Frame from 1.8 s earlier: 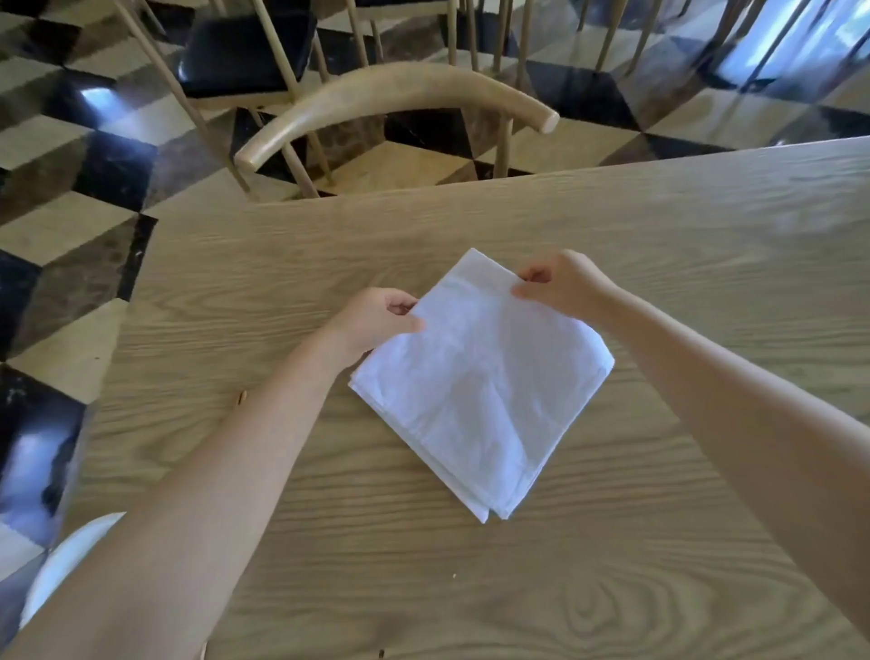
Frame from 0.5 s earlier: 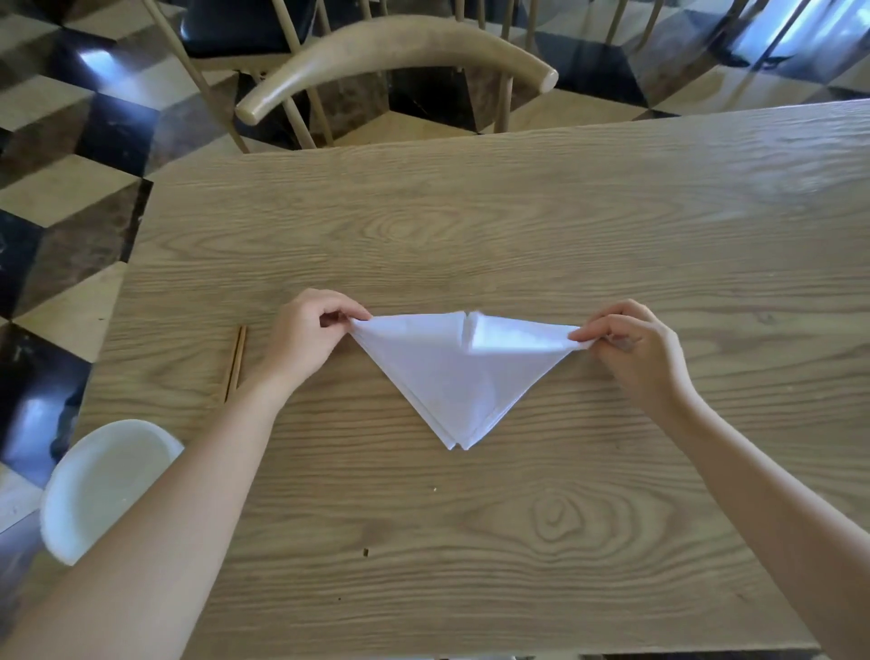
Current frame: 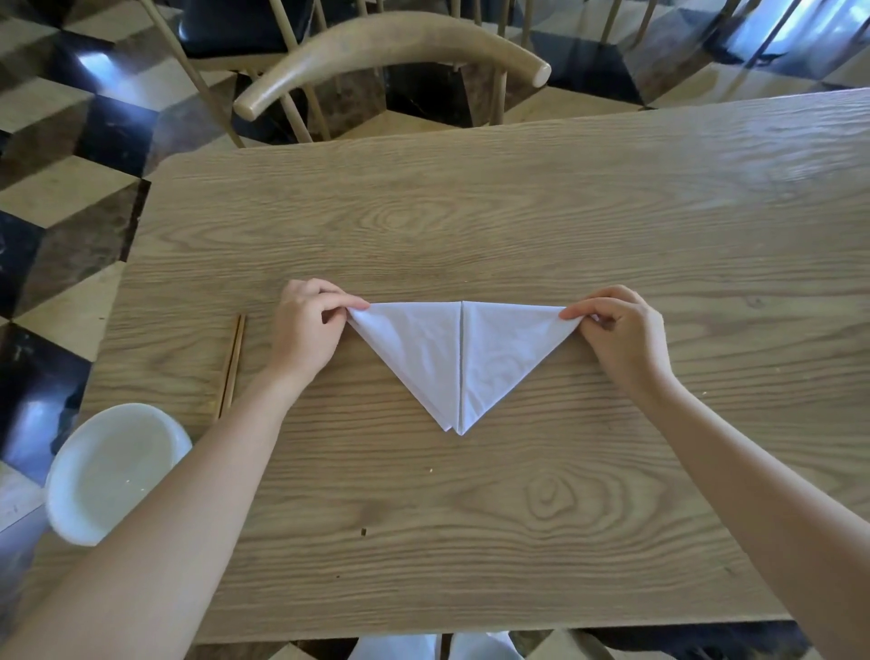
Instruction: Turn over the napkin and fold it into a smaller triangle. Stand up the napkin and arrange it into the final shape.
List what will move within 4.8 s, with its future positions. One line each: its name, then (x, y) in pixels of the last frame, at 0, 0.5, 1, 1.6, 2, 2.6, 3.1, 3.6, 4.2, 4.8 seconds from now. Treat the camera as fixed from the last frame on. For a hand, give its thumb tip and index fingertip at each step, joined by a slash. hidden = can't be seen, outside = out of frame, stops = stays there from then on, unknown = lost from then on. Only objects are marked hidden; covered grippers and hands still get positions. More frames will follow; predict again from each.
white cloth napkin: (462, 354) (452, 343) (455, 338) (467, 336) (459, 339) (462, 340) (460, 342) (454, 324) (428, 342) (420, 356)
left hand: (333, 308)/(361, 305) (498, 406)/(475, 364) (493, 406)/(469, 362) (443, 351)/(442, 309) (359, 296)/(355, 260) (477, 305)/(461, 320) (477, 296)/(484, 287) (479, 266)/(507, 226) (410, 331)/(416, 318) (392, 382)/(388, 343)
right hand: (588, 320)/(561, 315) (481, 356)/(471, 313) (534, 327)/(526, 282) (444, 403)/(458, 361) (442, 402)/(458, 354) (441, 404)/(457, 354) (456, 346)/(505, 302) (464, 330)/(457, 319) (494, 366)/(483, 339) (511, 356)/(512, 348)

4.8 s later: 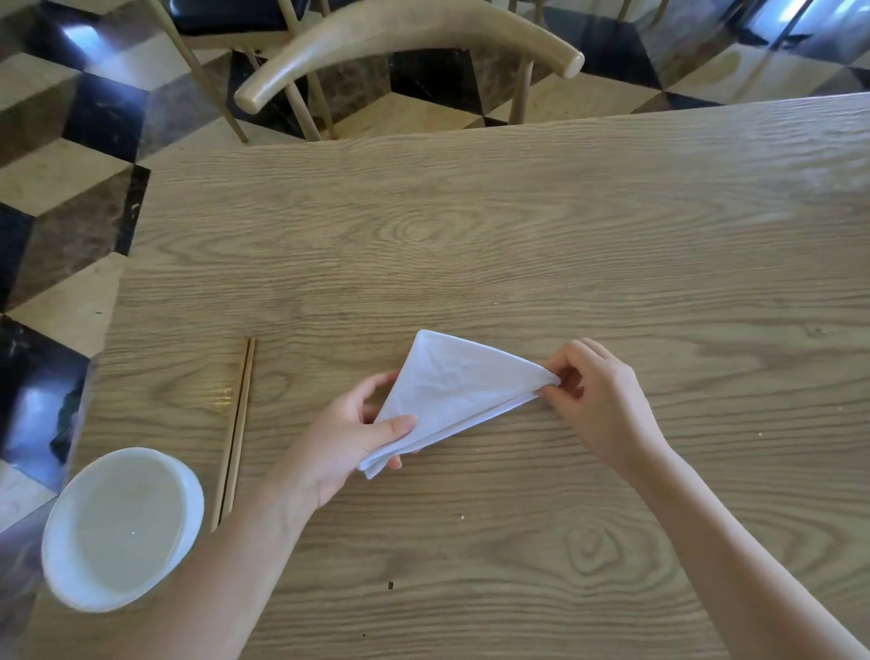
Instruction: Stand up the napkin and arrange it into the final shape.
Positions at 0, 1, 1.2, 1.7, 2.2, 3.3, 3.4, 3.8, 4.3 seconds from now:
white cloth napkin: (449, 391) (478, 397) (485, 391) (467, 360) (469, 384) (482, 377) (483, 382) (426, 379) (331, 421)
left hand: (418, 420)/(413, 376) (413, 398)/(430, 390) (421, 385)/(433, 384) (417, 390)/(425, 374) (454, 354)/(438, 314) (467, 367)/(452, 363) (469, 378)/(454, 371) (450, 403)/(425, 364) (327, 484)/(321, 422)
right hand: (546, 390)/(551, 385) (471, 344)/(461, 341) (485, 320)/(469, 303) (545, 368)/(552, 386) (461, 369)/(452, 323) (541, 409)/(525, 353) (531, 422)/(519, 349) (477, 417)/(508, 457) (394, 416)/(365, 372)

